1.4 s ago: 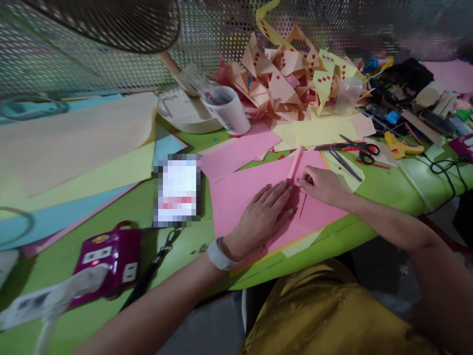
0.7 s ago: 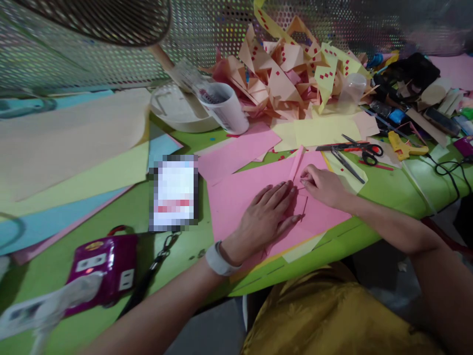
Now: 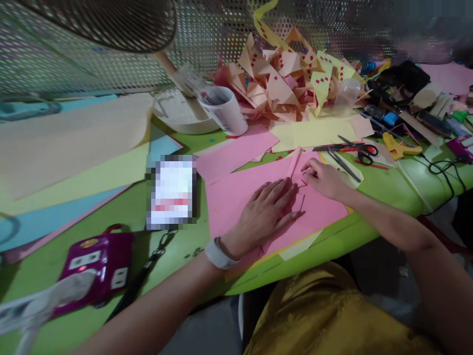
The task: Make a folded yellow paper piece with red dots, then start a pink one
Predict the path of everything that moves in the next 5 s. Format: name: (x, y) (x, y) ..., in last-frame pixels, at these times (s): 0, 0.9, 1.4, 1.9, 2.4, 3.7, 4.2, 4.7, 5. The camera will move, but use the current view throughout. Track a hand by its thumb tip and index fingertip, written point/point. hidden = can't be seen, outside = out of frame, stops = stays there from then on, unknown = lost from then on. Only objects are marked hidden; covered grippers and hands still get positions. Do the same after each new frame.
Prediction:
left hand: (301, 215)/(297, 189) (300, 214)/(298, 187) (301, 212)/(298, 188) (301, 210)/(299, 188) (301, 209)/(299, 187) (294, 186)/(288, 158) (290, 187)/(290, 157) unknown
right hand: (306, 174)/(303, 173) (299, 177)/(306, 178) (299, 179)/(306, 178) (301, 184)/(306, 183) (306, 186)/(306, 182) (303, 185)/(306, 183) (305, 183)/(306, 181) (303, 186)/(307, 182) (302, 186)/(311, 191)

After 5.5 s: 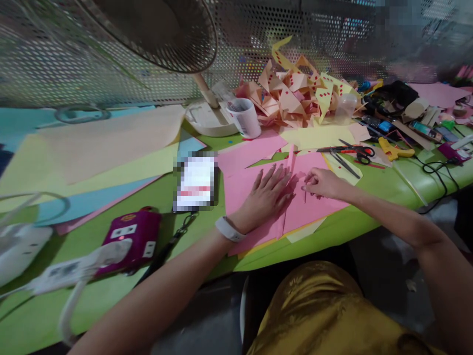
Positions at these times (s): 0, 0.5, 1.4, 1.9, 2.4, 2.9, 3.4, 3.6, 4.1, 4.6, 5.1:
left hand: (290, 194)/(293, 174) (293, 197)/(296, 182) (292, 198)/(294, 191) (290, 197)/(293, 188) (282, 196)/(288, 186) (286, 197)/(291, 187) stops
right hand: (302, 188)/(307, 183) (301, 184)/(299, 178) (304, 187)/(299, 189) (302, 187)/(299, 188) (303, 184)/(300, 186) (302, 186)/(299, 188) (301, 190)/(299, 189) (302, 189)/(299, 189) (302, 182)/(303, 183) (303, 186)/(302, 189) (303, 188)/(305, 190)

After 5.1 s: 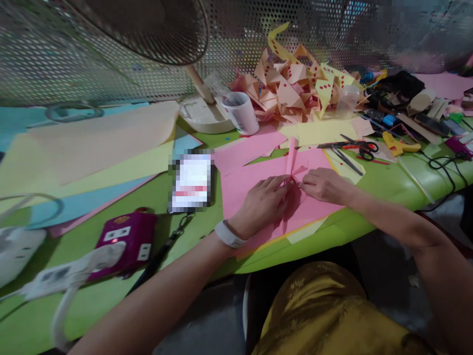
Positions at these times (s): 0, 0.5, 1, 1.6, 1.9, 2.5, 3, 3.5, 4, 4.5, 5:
left hand: (283, 195)/(294, 186) (282, 195)/(293, 185) (297, 197)/(298, 180) (301, 198)/(297, 183) (301, 198)/(297, 183) (302, 196)/(296, 180) (301, 196)/(296, 181) (300, 195)/(297, 178) (300, 195)/(297, 178) (296, 193)/(297, 181) (297, 201)/(299, 198)
right hand: (303, 186)/(305, 188) (303, 194)/(306, 191) (304, 196)/(307, 192) (304, 195)/(308, 193) (305, 194)/(308, 194) (306, 193)/(307, 193) (306, 192)/(306, 193) (302, 194)/(302, 185) (302, 197)/(302, 185) (304, 198)/(302, 185) (309, 195)/(299, 184)

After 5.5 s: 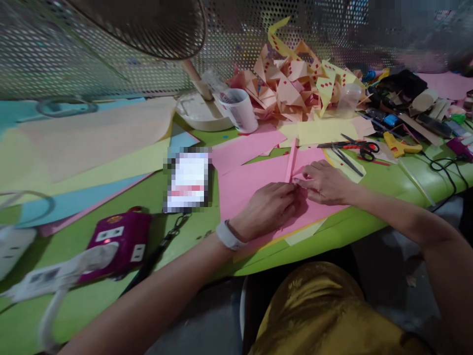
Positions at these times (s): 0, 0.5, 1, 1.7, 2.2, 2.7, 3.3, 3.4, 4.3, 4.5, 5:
folded pink paper piece: (293, 177) (294, 178) (294, 177) (281, 174) (279, 171) (264, 172) (265, 163) stops
left hand: (295, 202)/(298, 201) (297, 203)/(298, 202) (294, 202)/(301, 197) (275, 169)/(276, 173) (284, 176)/(276, 184) (274, 168)/(263, 181) (272, 163)/(264, 175) (271, 161)/(264, 174) (274, 165)/(271, 178) (273, 169)/(272, 180) (266, 163)/(271, 176)
right hand: (303, 192)/(296, 184) (305, 194)/(299, 185) (313, 173)/(309, 169) (294, 168)/(300, 170) (287, 165)/(290, 147) (295, 191)/(265, 179) (286, 204)/(278, 202) (285, 199)/(281, 200) (285, 191)/(287, 194) (286, 189)/(291, 195) (285, 186)/(292, 190)

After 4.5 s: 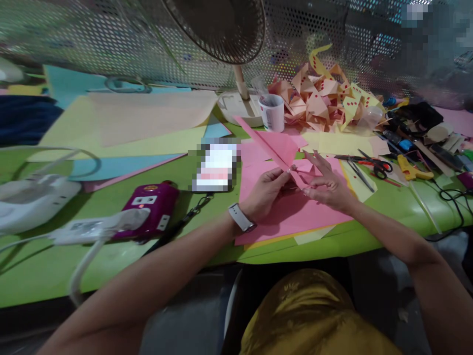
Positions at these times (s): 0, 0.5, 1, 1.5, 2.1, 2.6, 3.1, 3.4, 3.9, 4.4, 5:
left hand: (298, 170)/(292, 180) (294, 164)/(292, 177) (305, 182)/(300, 180) (305, 181)/(300, 182) (306, 181)/(301, 183) (304, 180)/(302, 182) (297, 170)/(290, 172) (295, 168)/(288, 171) (298, 174)/(290, 177) (297, 175)/(290, 177) (302, 177)/(295, 180)

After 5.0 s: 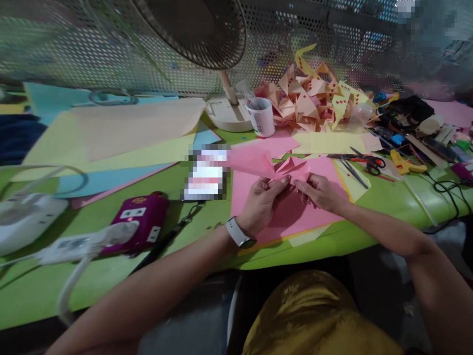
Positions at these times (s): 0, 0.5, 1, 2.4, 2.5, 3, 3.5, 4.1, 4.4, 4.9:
folded pink paper piece: (275, 170) (276, 168) (280, 166) (284, 158) (284, 157) (285, 158) (288, 158) stops
left hand: (292, 178)/(286, 181) (292, 177)/(283, 185) (290, 178)/(278, 179) (296, 185)/(287, 184) (296, 185)/(287, 184) (295, 183)/(292, 186) (295, 182)/(289, 190) stops

